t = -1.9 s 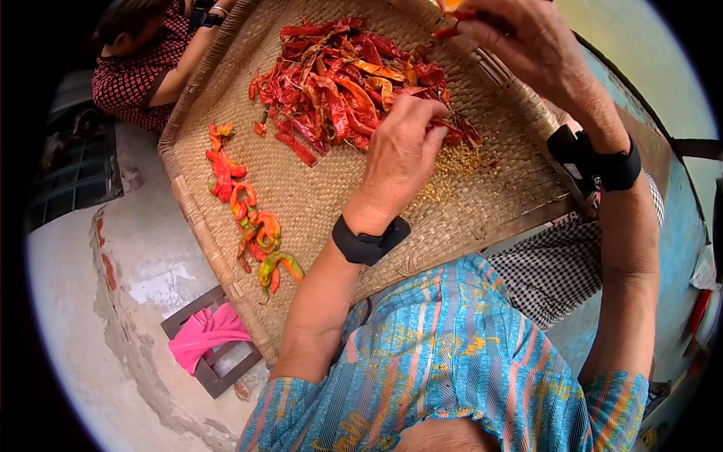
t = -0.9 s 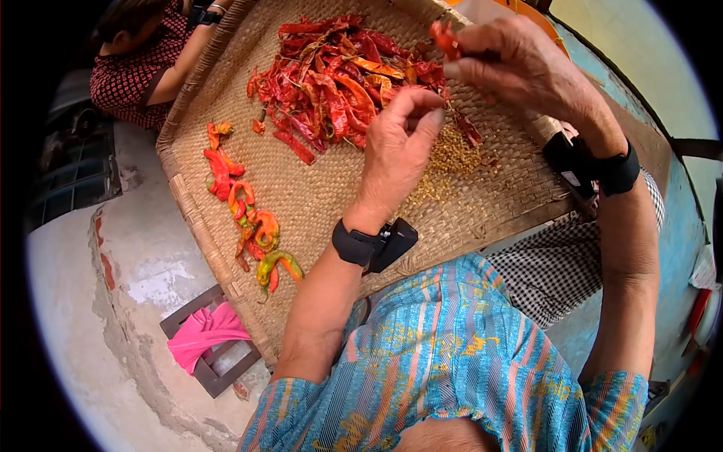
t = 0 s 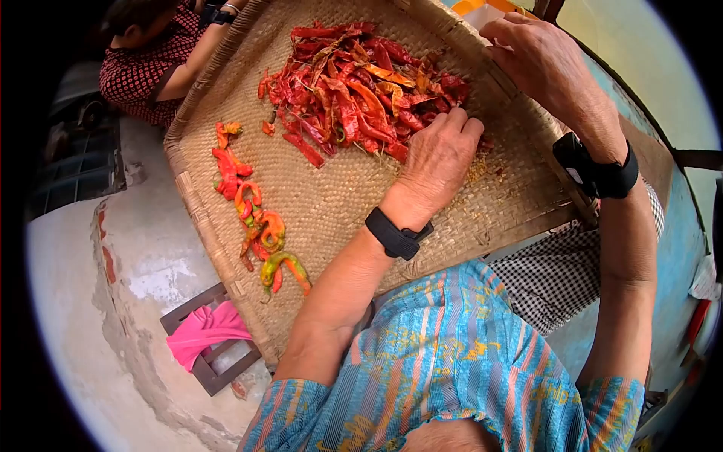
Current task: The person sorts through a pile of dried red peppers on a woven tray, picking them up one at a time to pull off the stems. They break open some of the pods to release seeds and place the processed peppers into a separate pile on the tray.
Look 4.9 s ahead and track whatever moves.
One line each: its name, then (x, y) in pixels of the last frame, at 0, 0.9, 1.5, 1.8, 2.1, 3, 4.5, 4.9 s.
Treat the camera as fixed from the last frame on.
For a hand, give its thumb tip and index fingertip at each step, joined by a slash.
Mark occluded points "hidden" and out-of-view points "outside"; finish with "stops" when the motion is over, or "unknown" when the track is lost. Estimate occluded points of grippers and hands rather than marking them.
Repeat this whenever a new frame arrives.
dried red pepper: hidden (449, 87) (504, 9) hidden hidden hidden hidden hidden
dried red pepper: hidden hidden hidden hidden (387, 104) (424, 114) outside hidden
dried orange-red pepper: hidden hidden hidden hidden hidden (349, 135) (349, 135) (378, 148)
left hand: (460, 138)/(471, 128) (459, 105)/(457, 101) (306, 130)/(298, 123) (318, 122)/(303, 116) (400, 111)/(384, 102) (431, 128)/(426, 126) (370, 129)/(364, 122) (374, 128)/(352, 119)
right hand: (484, 41)/(490, 28) (468, 102)/(459, 87) (536, 8)/(541, 8) (502, 21)/(496, 3) (495, 32)/(485, 16) (425, 133)/(430, 111) outside (492, 21)/(490, 6)

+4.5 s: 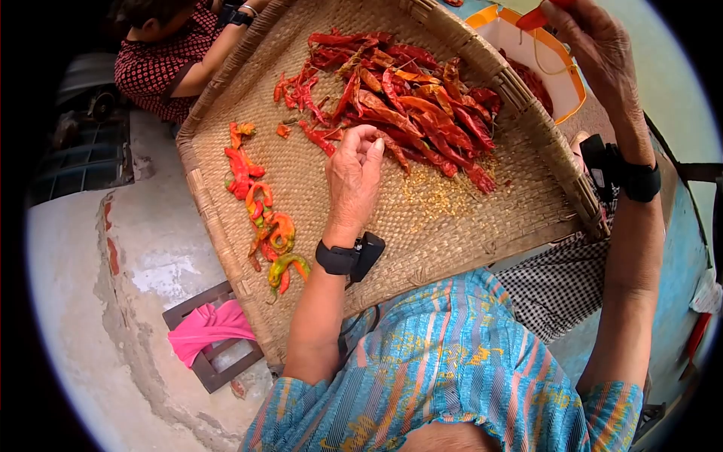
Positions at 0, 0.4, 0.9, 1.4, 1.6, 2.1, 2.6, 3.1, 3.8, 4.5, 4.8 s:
dried orange-red pepper: (395, 153) (394, 156) (447, 101) (542, 38) (540, 35) hidden hidden hidden hidden hidden hidden
dried orange-red pepper: (389, 115) (389, 115) (396, 119) (404, 123) (392, 116) (421, 107) (423, 114) (509, 14) hidden hidden hidden
curved dried red pepper: hidden hidden hidden hidden hidden hidden hidden (369, 140) (408, 151) (444, 81) (463, 31)
left hand: (386, 137)/(379, 130) (388, 136)/(367, 126) (406, 123)/(400, 111) (396, 125)/(400, 110) (390, 117)/(391, 107) (403, 117)/(403, 106) (407, 130)/(404, 120) (333, 137)/(319, 118) (384, 131)/(380, 127) (396, 135)/(383, 109) (396, 161)/(394, 148)
right hand: (545, 4)/(543, 1) (505, 38)/(504, 23) (450, 121)/(476, 118) (534, 25)/(534, 32) (528, 27)/(539, 48) (459, 128)/(452, 114) (459, 123)/(453, 108) (532, 8)/(533, 6) (486, 61)/(476, 46) (458, 96)/(468, 91) (478, 57)/(484, 56)

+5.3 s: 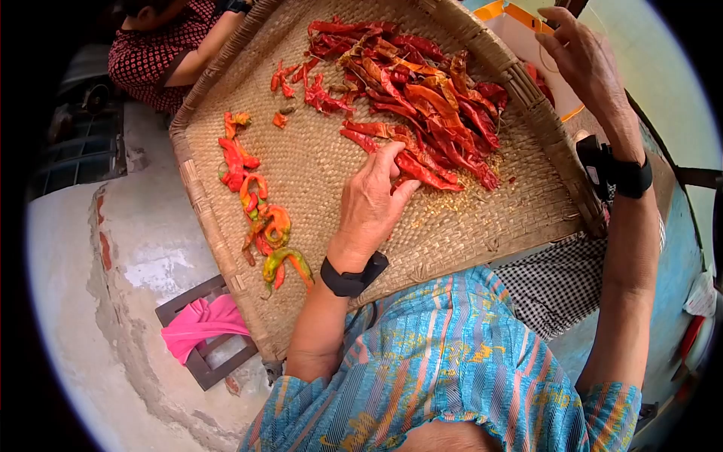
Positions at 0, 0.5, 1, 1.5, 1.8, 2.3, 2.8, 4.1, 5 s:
slender dried red pepper: (395, 184) (391, 184) (446, 144) (563, 18) hidden hidden hidden hidden hidden
long dried red pepper: (424, 173) (424, 173) (424, 173) (428, 180) (424, 155) (458, 117) hidden hidden hidden
dried red pepper: (373, 129) (373, 129) (373, 129) (373, 129) (373, 129) (373, 129) (412, 138) hidden hidden
dried red pepper: (359, 139) (359, 139) (359, 139) (359, 139) (359, 139) (359, 139) (359, 139) (366, 149) (432, 97)
left hand: (409, 183)/(400, 140) (392, 187)/(393, 146) (414, 122)/(407, 97) (402, 173)/(413, 159) (401, 166)/(400, 151) (434, 142)/(432, 138) (409, 139)/(404, 132) (348, 151)/(355, 136) (427, 122)/(430, 116)
right hand: (550, 38)/(553, 32) (497, 76)/(501, 70) (445, 150)/(423, 123) (560, 25)/(563, 8) (512, 50)/(502, 33) (448, 127)/(449, 114) (518, 27)/(521, 14) (542, 29)/(545, 17) (456, 125)/(466, 116)

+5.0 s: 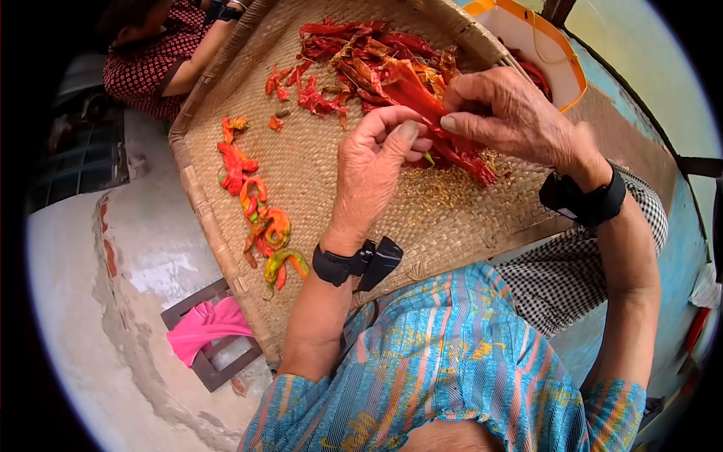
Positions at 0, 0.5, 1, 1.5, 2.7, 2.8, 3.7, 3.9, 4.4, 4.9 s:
dried red pepper: (413, 94) (512, 22) hidden hidden hidden hidden hidden hidden hidden hidden
dark red dried pepper: (416, 163) (411, 157) (409, 167) (430, 128) hidden hidden hidden hidden hidden hidden
dried orange pepper: hidden hidden (407, 187) (407, 187) (443, 66) (488, 17) hidden hidden hidden hidden
dried red pepper: hidden hidden hidden hidden hidden (427, 130) (430, 126) (442, 106) (559, 51) hidden
dried red pepper: hidden hidden hidden hidden hidden hidden hidden hidden (459, 150) (455, 100)
left hand: (415, 119)/(419, 113) (399, 160)/(400, 143) (394, 168)/(391, 161) (392, 147)/(386, 136) (438, 105)/(426, 90) (419, 117)/(410, 109) (426, 126)/(421, 125) (443, 110)/(437, 106) (447, 152)/(448, 134) (447, 124)/(441, 113)
right hand: (444, 120)/(455, 111) outside/(508, 0) (444, 147)/(439, 128) (435, 156)/(448, 144) (453, 107)/(462, 97) (492, 44)/(496, 32) (461, 117)/(463, 95) (449, 131)/(455, 113) (547, 25)/(557, 7) (447, 117)/(450, 99)

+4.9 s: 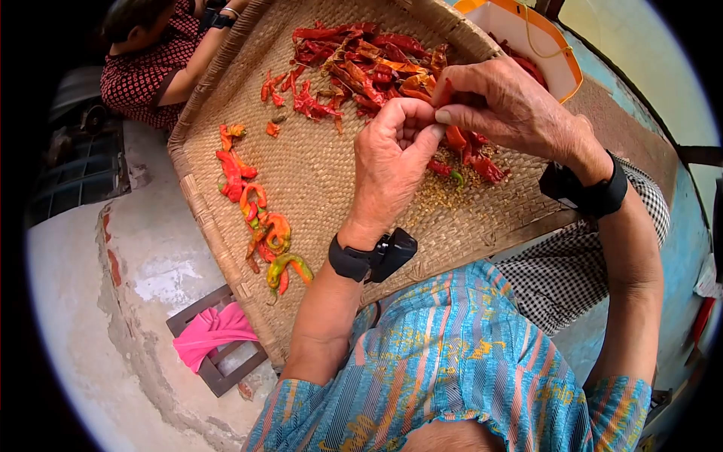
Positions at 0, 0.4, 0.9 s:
left hand: (439, 123)/(433, 113) (422, 151)/(430, 141) (378, 127)/(366, 111)
right hand: (439, 117)/(442, 98) outside (445, 116)/(440, 81)

